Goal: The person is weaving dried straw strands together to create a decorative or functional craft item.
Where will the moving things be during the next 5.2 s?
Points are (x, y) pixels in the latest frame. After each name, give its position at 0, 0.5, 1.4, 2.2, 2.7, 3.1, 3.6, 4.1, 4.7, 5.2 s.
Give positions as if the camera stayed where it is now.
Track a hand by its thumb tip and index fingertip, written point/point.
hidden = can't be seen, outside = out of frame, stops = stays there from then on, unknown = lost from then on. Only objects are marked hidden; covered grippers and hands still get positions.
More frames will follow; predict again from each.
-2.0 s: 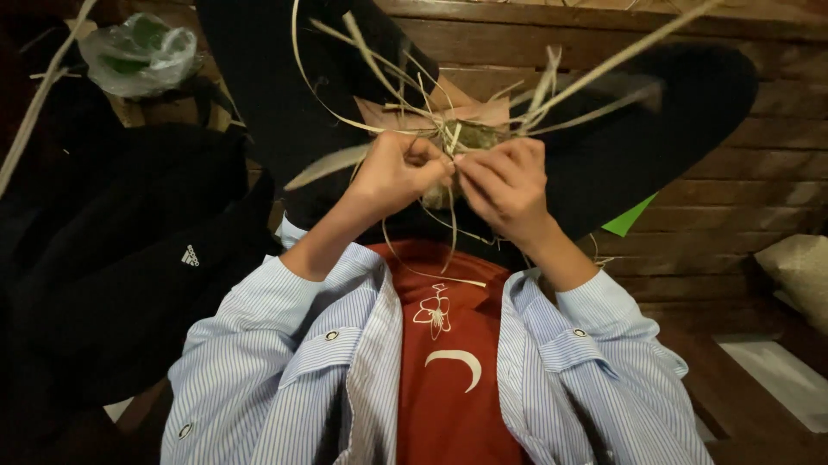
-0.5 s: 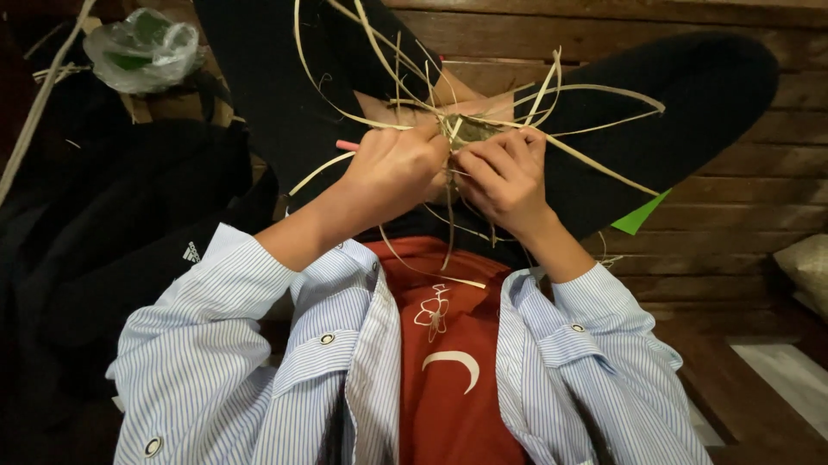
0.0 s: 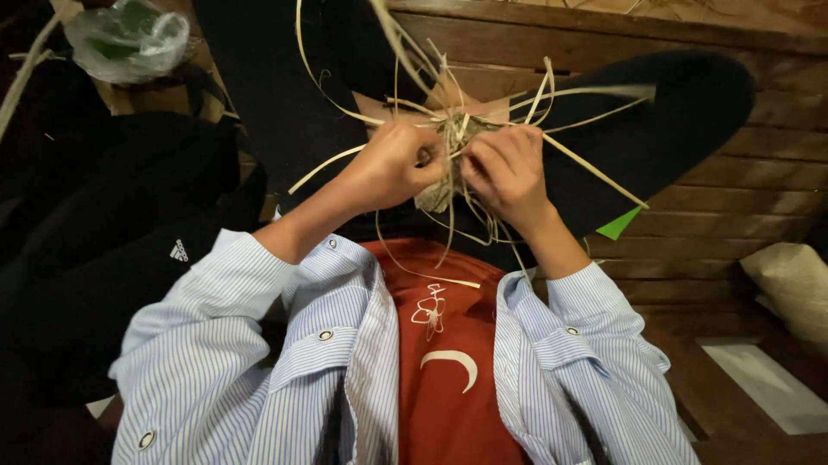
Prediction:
woven straw piece with loose strands: (448, 165) (434, 168) (451, 170) (456, 175) (461, 172) (466, 172) (467, 177) (464, 177) (474, 178) (472, 181)
thin pink stick tool: hidden hidden (363, 175) (361, 168) (373, 172) (381, 169) (391, 165) (391, 163) (407, 165) (405, 166)
left hand: (444, 158)/(432, 165) (407, 152)/(409, 155) (452, 148)/(461, 148) (453, 144)/(456, 149) (453, 144)/(463, 146) (468, 145)/(474, 145) (472, 147)/(478, 145) (471, 147)/(477, 142) (483, 145)/(487, 144) (476, 145)/(490, 145)
right hand: (460, 152)/(467, 150) (451, 136)/(454, 139) (482, 137)/(491, 114) (484, 137)/(497, 109) (487, 137)/(502, 117) (484, 123)/(487, 122) (509, 109)/(491, 123) (506, 127)/(497, 132) (509, 146)/(510, 137) (508, 151)/(508, 138)

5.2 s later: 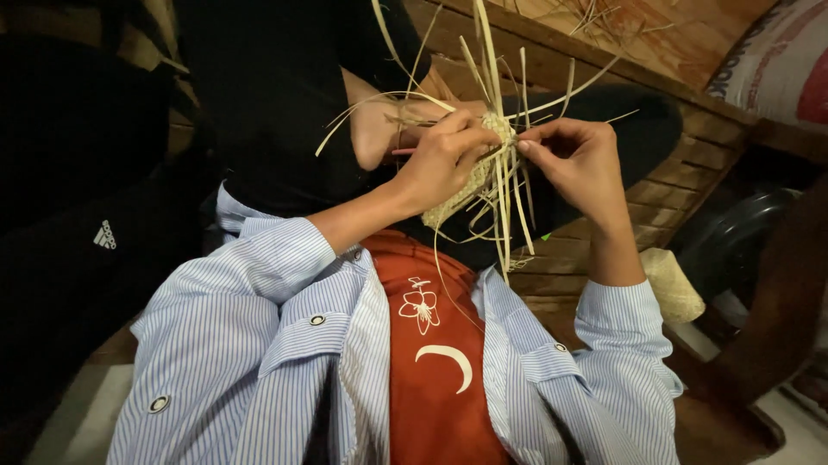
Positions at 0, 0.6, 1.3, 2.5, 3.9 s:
left hand: (484, 139)/(499, 140) (478, 149)/(488, 151) (481, 153)/(483, 151) (468, 180)/(491, 173) (451, 160)/(445, 161)
right hand: (516, 149)/(518, 136) (511, 151)/(511, 137) (507, 155)/(518, 146) (502, 157)/(524, 131) (494, 162)/(502, 150)

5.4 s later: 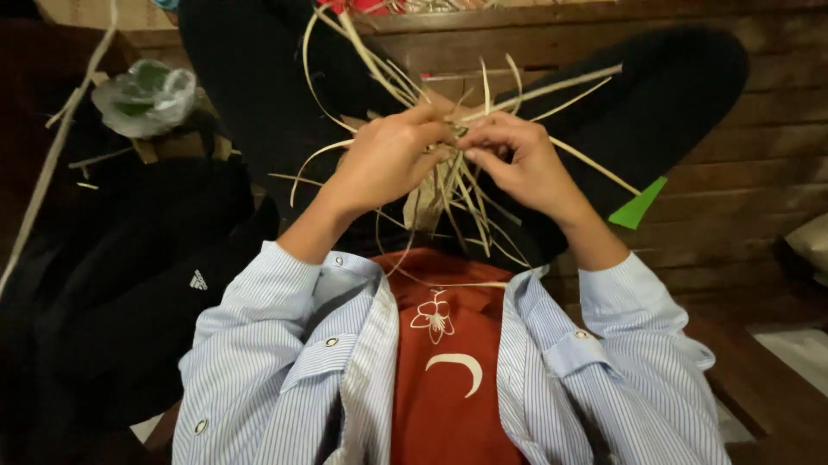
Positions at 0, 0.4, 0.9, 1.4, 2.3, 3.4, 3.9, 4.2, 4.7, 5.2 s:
left hand: (446, 156)/(448, 146) (449, 149)/(450, 143) (451, 145)/(454, 145) (466, 131)/(458, 139) (442, 139)/(447, 147) (452, 147)/(452, 143) (445, 142)/(451, 140) (456, 146)/(457, 141) (441, 156)/(446, 142) (442, 157)/(453, 145)
right hand: (465, 154)/(459, 147) (462, 163)/(460, 146) (466, 159)/(464, 152) (456, 155)/(455, 150) (490, 128)/(483, 145) (468, 166)/(478, 162) (464, 172)/(475, 172) (451, 181)/(465, 179) (456, 169)/(466, 169) (469, 167)/(477, 166)

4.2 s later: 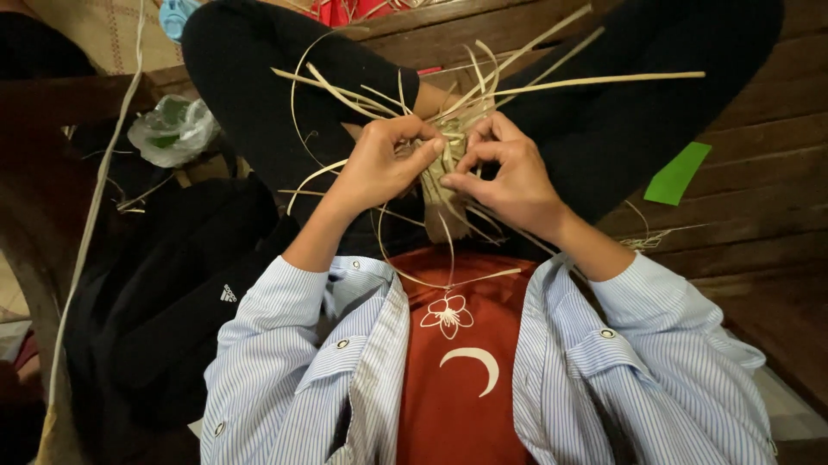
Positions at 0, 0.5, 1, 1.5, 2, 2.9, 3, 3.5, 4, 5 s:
woven straw piece with loose strands: (444, 181) (442, 183) (445, 182) (444, 181) (442, 179) (441, 181) (443, 180) (448, 187) (450, 187) (462, 204)
left hand: (444, 143)/(446, 138) (433, 154)/(437, 140) (434, 155)/(444, 142) (439, 147)/(448, 142) (441, 144)/(451, 136) (434, 139)/(445, 142) (445, 136)/(439, 153) (437, 140)/(445, 147) (446, 142)/(452, 145) (472, 138)/(479, 140)
right hand: (445, 178)/(459, 175) (450, 166)/(461, 164) (462, 162)/(471, 161) (454, 158)/(454, 159) (461, 144)/(463, 156) (451, 141)/(452, 137) (452, 137)/(452, 135) (448, 147)/(452, 139) (450, 145)/(459, 130) (548, 137)/(556, 154)

